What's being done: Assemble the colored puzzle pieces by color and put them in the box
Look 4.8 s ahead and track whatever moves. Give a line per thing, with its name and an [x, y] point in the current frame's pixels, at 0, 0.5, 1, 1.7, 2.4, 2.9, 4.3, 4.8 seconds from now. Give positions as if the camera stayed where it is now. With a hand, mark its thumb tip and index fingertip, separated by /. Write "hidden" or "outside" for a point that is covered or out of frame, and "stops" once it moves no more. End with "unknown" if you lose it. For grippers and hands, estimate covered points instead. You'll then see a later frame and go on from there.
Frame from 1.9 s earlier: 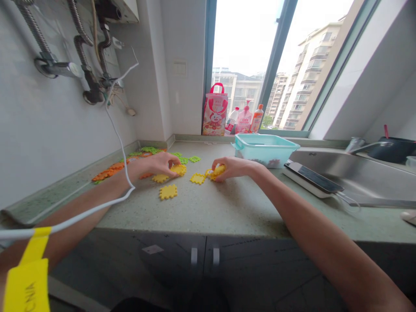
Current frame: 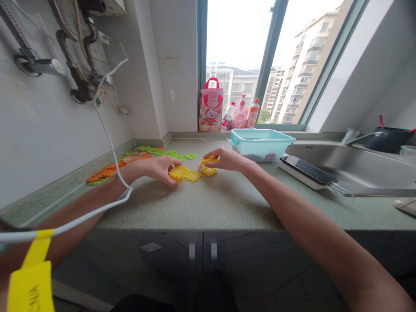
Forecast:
stack of yellow puzzle pieces: [208, 162] [208, 167] [209, 163] [253, 131] hidden hidden hidden hidden
stack of yellow puzzle pieces: [178, 173] [189, 172] [192, 174] [192, 174] [195, 166] [253, 119] hidden hidden
left hand: [175, 185]/[180, 173] [194, 183]/[196, 170] [198, 183]/[192, 174] [196, 182]/[192, 174] [196, 177]/[196, 164] [189, 170]/[191, 154] [147, 151]/[141, 150] [146, 154]/[134, 157]
right hand: [206, 165]/[203, 161] [207, 177]/[203, 168] [206, 171]/[204, 164] [245, 129]/[252, 127] [187, 177]/[183, 158] [248, 123]/[249, 109] [221, 149]/[218, 152] [222, 149]/[218, 151]

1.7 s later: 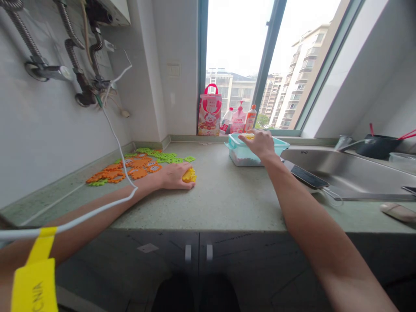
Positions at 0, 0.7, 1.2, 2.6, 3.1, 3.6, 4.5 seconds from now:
stack of yellow puzzle pieces: [189, 176] [192, 168] [248, 125] hidden hidden hidden hidden
left hand: [193, 184]/[189, 176] [192, 179]/[193, 166] [186, 172]/[188, 156] [145, 153]/[139, 152] [144, 156]/[133, 159] [162, 149]/[162, 149] [175, 156]/[174, 154]
right hand: [241, 133]/[248, 132] [184, 179]/[180, 160] [243, 128]/[245, 115] [218, 152]/[214, 155] [218, 152]/[215, 154] [207, 155]/[200, 144] [243, 137]/[244, 143]

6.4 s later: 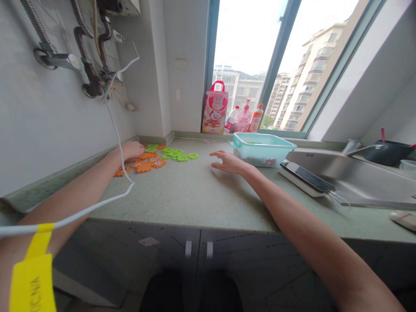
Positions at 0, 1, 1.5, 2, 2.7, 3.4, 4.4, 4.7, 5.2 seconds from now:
bunch of green puzzle pieces: [176, 155] [176, 155] [176, 155] [176, 155] [176, 155] [176, 155] [176, 155] [191, 160] [194, 160]
orange puzzle piece: [158, 163] [158, 163] [158, 163] [158, 163] [158, 163] [158, 163] [158, 163] [177, 165] [164, 172]
right hand: [212, 165]/[209, 155] [209, 169]/[205, 161] [211, 169]/[207, 161] [211, 170]/[207, 161] [211, 169]/[208, 163] [210, 168]/[206, 163] [196, 171]/[191, 161] [196, 174]/[192, 170] [198, 173]/[195, 170]

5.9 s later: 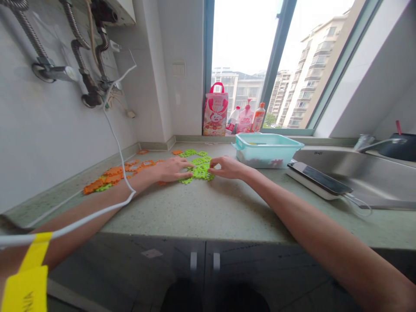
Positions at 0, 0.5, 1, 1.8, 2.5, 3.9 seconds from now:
left hand: [192, 175]/[194, 168] [184, 172]/[186, 170] [183, 172]/[180, 169] [190, 179]/[194, 172] [191, 181]/[195, 173] [190, 174]/[191, 170]
right hand: [209, 171]/[209, 171] [213, 173]/[208, 171] [212, 177]/[211, 174] [200, 169]/[204, 164] [199, 182]/[205, 176] [205, 177]/[207, 173]

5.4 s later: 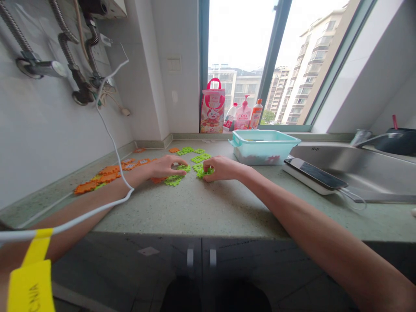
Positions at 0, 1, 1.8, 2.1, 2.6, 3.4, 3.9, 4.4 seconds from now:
bunch of green puzzle pieces: [205, 172] [205, 170] [208, 168] [205, 162] [204, 165] stops
small stack of green puzzle pieces: [184, 168] [184, 169] [186, 169] [190, 169] [185, 168] [180, 170] [176, 178] [185, 168]
green puzzle piece: [173, 180] [173, 180] [173, 180] [173, 180] [173, 180] [173, 180] [173, 180] [188, 173]
left hand: [187, 174]/[188, 167] [183, 178]/[189, 167] [185, 177]/[190, 167] [187, 173]/[190, 167] [186, 175]/[189, 168] [181, 176]/[183, 167] [169, 184]/[183, 176] [185, 172]/[187, 161]
right hand: [205, 178]/[206, 174] [205, 175]/[205, 171] [205, 174]/[206, 170] [200, 167]/[202, 163] [201, 172]/[202, 166] [202, 173]/[203, 168] [203, 173]/[204, 169] [205, 172]/[206, 167]

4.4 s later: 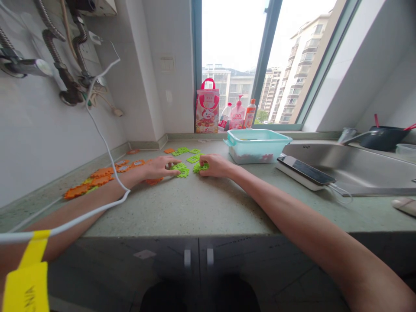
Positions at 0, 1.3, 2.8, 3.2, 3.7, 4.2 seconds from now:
bunch of green puzzle pieces: [201, 167] [180, 171] [211, 137] [256, 121] [244, 138] hidden
cluster of green puzzle pieces: [186, 153] [186, 153] [186, 153] [186, 153] [195, 154] [195, 157]
left hand: [180, 173]/[182, 162] [175, 161]/[177, 156] [183, 157]/[184, 152] [182, 162]/[187, 157] [198, 160]/[196, 161] [209, 164]/[206, 156]
right hand: [200, 172]/[201, 167] [179, 177]/[181, 171] [210, 144]/[216, 140] [252, 124]/[257, 122] [242, 133]/[247, 138] [235, 133]/[233, 132]

